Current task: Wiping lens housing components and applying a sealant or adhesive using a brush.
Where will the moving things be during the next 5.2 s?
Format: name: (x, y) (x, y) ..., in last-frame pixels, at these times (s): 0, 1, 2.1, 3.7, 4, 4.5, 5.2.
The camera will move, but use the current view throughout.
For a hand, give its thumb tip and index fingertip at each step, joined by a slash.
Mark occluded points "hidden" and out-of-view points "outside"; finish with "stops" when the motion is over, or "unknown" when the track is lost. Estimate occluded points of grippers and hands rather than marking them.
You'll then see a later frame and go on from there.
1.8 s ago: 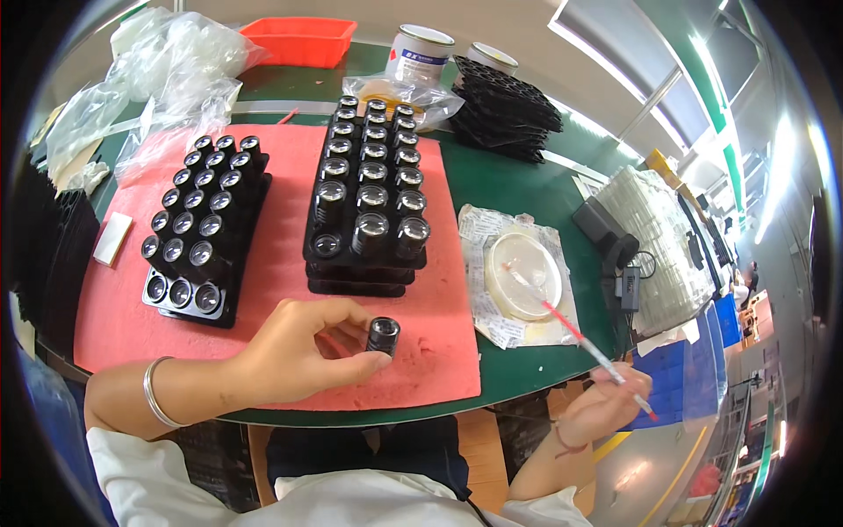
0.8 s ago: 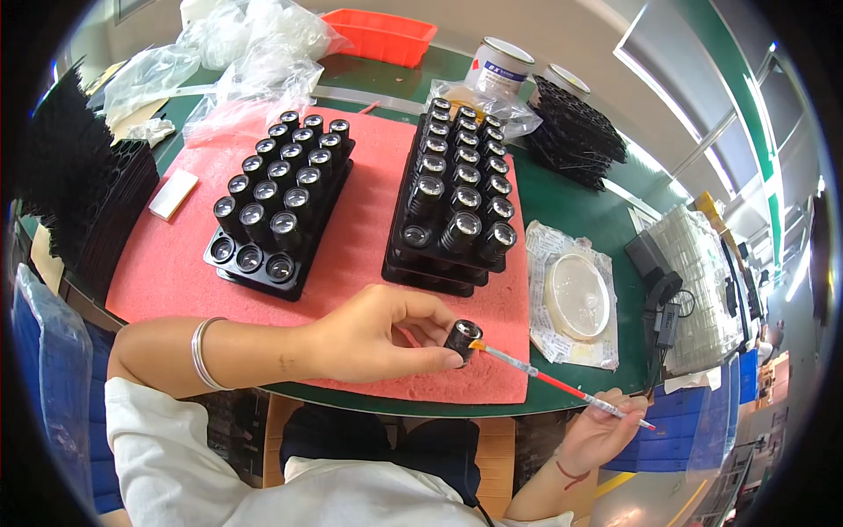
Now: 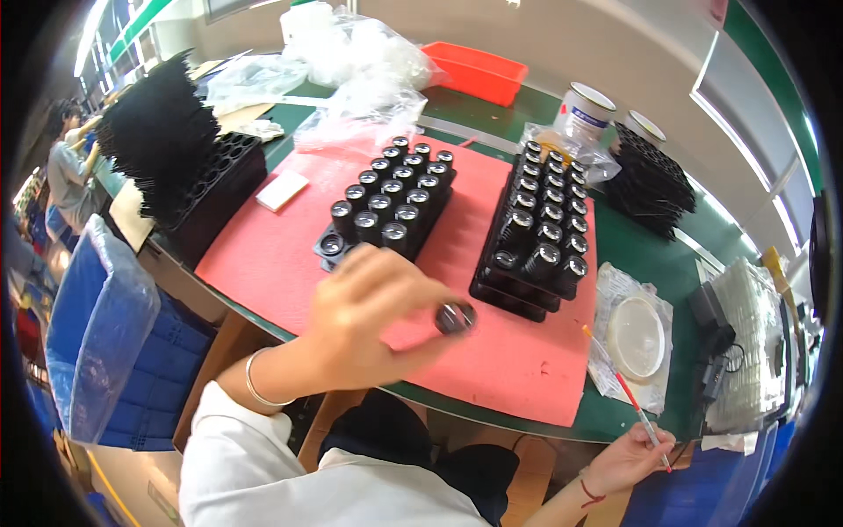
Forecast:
red and silver brush: (628, 394) (626, 394) (593, 411) (603, 408) (609, 404) (613, 404) (614, 398)
black lens housing: (454, 319) hidden (377, 260) stops
black lens housing: (541, 261) (541, 261) (524, 346) (531, 352) (495, 354) (342, 243) (346, 245)
left hand: (442, 324)/(443, 299) (504, 287)/(499, 249) (518, 369)/(508, 353) (524, 363)/(531, 353) (481, 367)/(497, 333) (345, 264)/(329, 245) (476, 219)/(460, 182)
right hand: (675, 445)/(654, 440) (668, 447)/(654, 435) (653, 450)/(636, 444) (645, 447)/(642, 444) (652, 444)/(646, 442) (650, 452)/(645, 443) (655, 448)/(647, 436)

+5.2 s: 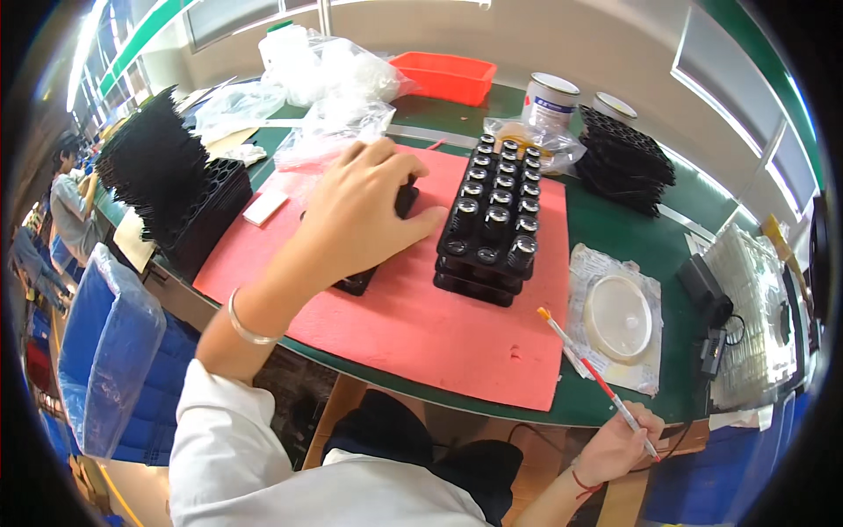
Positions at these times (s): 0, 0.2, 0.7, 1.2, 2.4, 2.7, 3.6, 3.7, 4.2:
red and silver brush: (601, 381) (618, 369) (659, 404) (649, 399) (610, 380) (627, 375) (618, 374) (616, 373) (612, 369)
black lens housing: (464, 216) (464, 216) (481, 344) (490, 345) (500, 333) (436, 321) (300, 244) stops
black plastic tray with round holes: (211, 188) (211, 188) (211, 188) (211, 188) (211, 188) (211, 188) (211, 188) (205, 188) (253, 140)
left hand: (426, 211)/(410, 178) (459, 225)/(435, 203) (465, 347)/(489, 329) (476, 359)/(492, 334) (488, 350)/(504, 328) (417, 321)/(419, 291) (216, 186)/(190, 162) (213, 194)/(188, 173) (266, 165)/(236, 121)
right hand: (649, 431)/(641, 419) (659, 435)/(649, 418) (678, 443)/(669, 433) (688, 435)/(669, 429) (671, 424)/(650, 419) (678, 425)/(655, 416) (665, 425)/(644, 417) stops

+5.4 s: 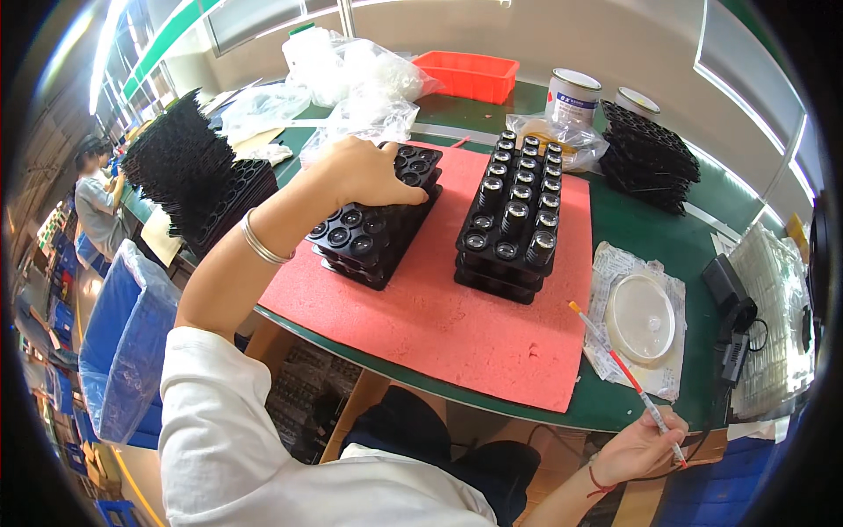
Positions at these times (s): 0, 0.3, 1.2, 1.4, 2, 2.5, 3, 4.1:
red and silver brush: (630, 377) (631, 377) (634, 378) (635, 381) (634, 383) (632, 379) (636, 374) (672, 408)
black lens housing: (490, 194) (490, 194) (490, 194) (490, 194) (490, 194) (490, 194) (490, 194) (516, 334)
left hand: (420, 197)/(383, 155) (421, 196)/(384, 151) (421, 199)/(378, 145) (425, 195)/(378, 142) (428, 180)/(407, 142) (431, 178)/(413, 125) (480, 202)/(467, 176) (507, 351)/(512, 333)
right hand: (685, 431)/(664, 422) (684, 430)/(663, 424) (687, 429)/(666, 426) (689, 429)/(667, 426) (687, 428)/(666, 422) (685, 428)/(668, 418) (689, 430)/(671, 413) (713, 469)/(692, 453)

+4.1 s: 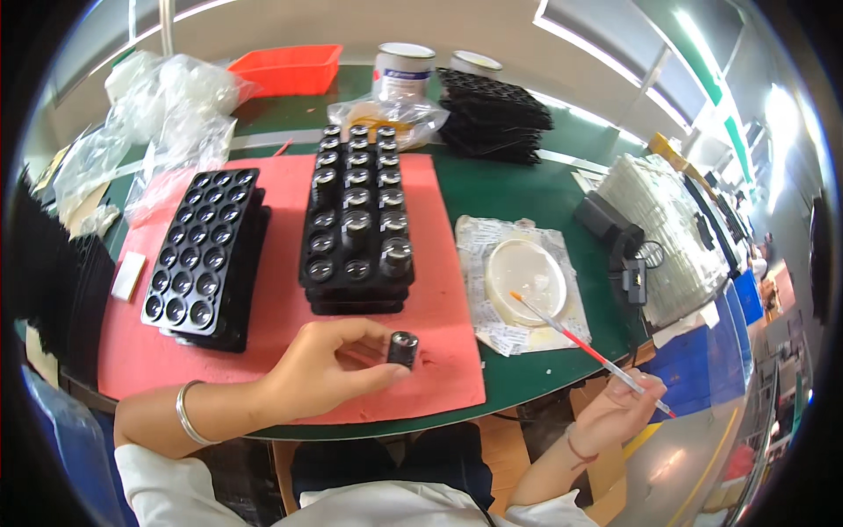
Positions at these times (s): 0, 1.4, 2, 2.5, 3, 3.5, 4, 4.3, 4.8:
red and silver brush: (594, 354) (556, 341) (547, 336) (543, 341) (604, 356) (594, 364) (562, 385) (532, 388) (539, 373)
black lens housing: (402, 350) (279, 180) (251, 160) (242, 164) stops
black lens housing: (356, 232) (356, 232) (356, 232) (356, 232) (358, 231) (393, 369) (401, 348) stops
left hand: (400, 372)/(397, 349) (282, 222)/(267, 182) (248, 176)/(241, 161) (261, 178)/(248, 144) (346, 257)/(334, 229) (384, 381)/(390, 354) (400, 368)/(390, 352) (404, 375)/(390, 358) (395, 371)/(403, 343)
right hand: (665, 391)/(635, 386) (622, 372)/(596, 369) (622, 370)/(594, 366) (619, 372)/(590, 368) (658, 401)/(634, 393) (626, 391)/(613, 383) (655, 412)/(626, 411) (633, 416)/(600, 412) (627, 408)/(595, 406)

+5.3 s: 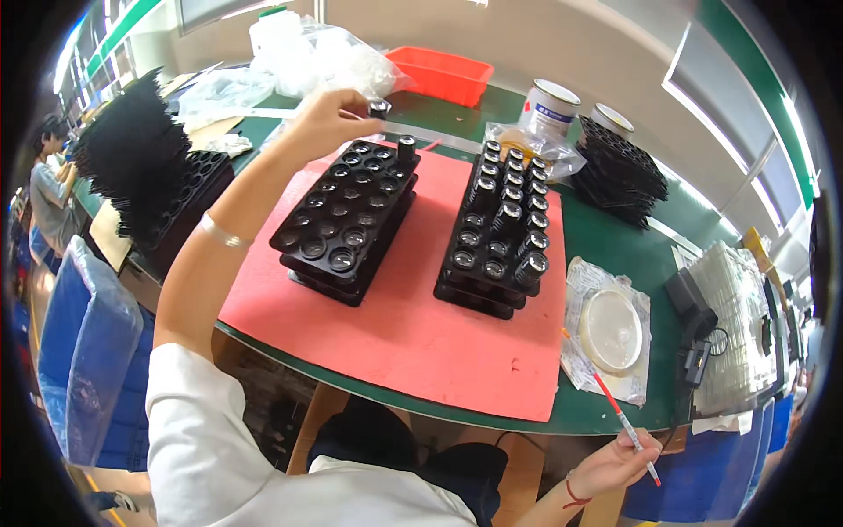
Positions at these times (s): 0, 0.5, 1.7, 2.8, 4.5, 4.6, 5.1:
red and silver brush: (614, 403) (615, 406) (637, 418) (587, 406) (601, 395) (603, 397) (651, 414)
black lens housing: (378, 112) (384, 144) stops
black lens housing: (482, 194) (482, 194) (501, 357) (510, 349) (370, 139) stops
left hand: (383, 131)/(371, 118) (378, 157)/(374, 132) (488, 375)/(503, 347) (501, 362)/(505, 350) (380, 146)/(372, 118) (471, 207)/(462, 166) (512, 232)/(510, 204)
right hand: (658, 451)/(638, 444) (656, 451)/(637, 445) (664, 451)/(645, 446) (649, 441)/(632, 440) (658, 435)/(635, 426) (659, 437)/(636, 429) (676, 464)/(661, 451)

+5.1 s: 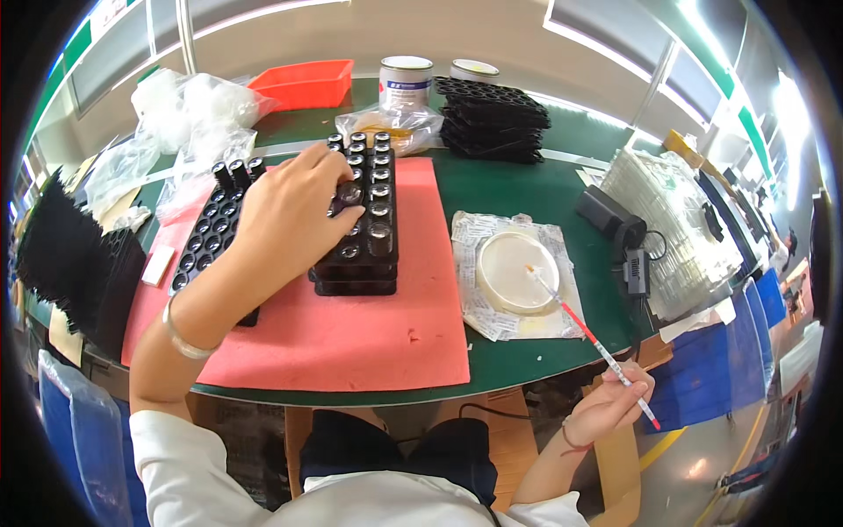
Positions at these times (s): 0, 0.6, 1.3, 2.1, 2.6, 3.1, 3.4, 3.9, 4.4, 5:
red and silver brush: (594, 341) (580, 354) (516, 365) (533, 344) (508, 371) (525, 351) (532, 341) (526, 340) (529, 340) (526, 355)
black lens housing: (348, 196) (385, 339) (384, 326) (380, 322) (375, 322) (381, 340) (278, 249) (253, 184) (246, 186) (246, 186)
black lens housing: (379, 240) (379, 240) (379, 240) (379, 240) (379, 240) (379, 240) (379, 240) (379, 240) (379, 240) (391, 315)
left hand: (353, 213)/(341, 188) (374, 363)/(390, 331) (383, 350)/(383, 335) (381, 346)/(383, 326) (386, 348)/(368, 325) (378, 361)/(388, 336) (282, 281)/(273, 235) (256, 197)/(244, 182) (367, 255)/(340, 221) (396, 335)/(402, 313)
right hand: (646, 384)/(623, 376) (626, 377)/(606, 373) (615, 386)/(584, 385) (619, 372)/(589, 374) (605, 395)/(575, 396) (606, 378)/(577, 379) (609, 366)/(580, 369) (608, 366)/(576, 369) (610, 368)/(580, 364) (610, 371)/(584, 374)

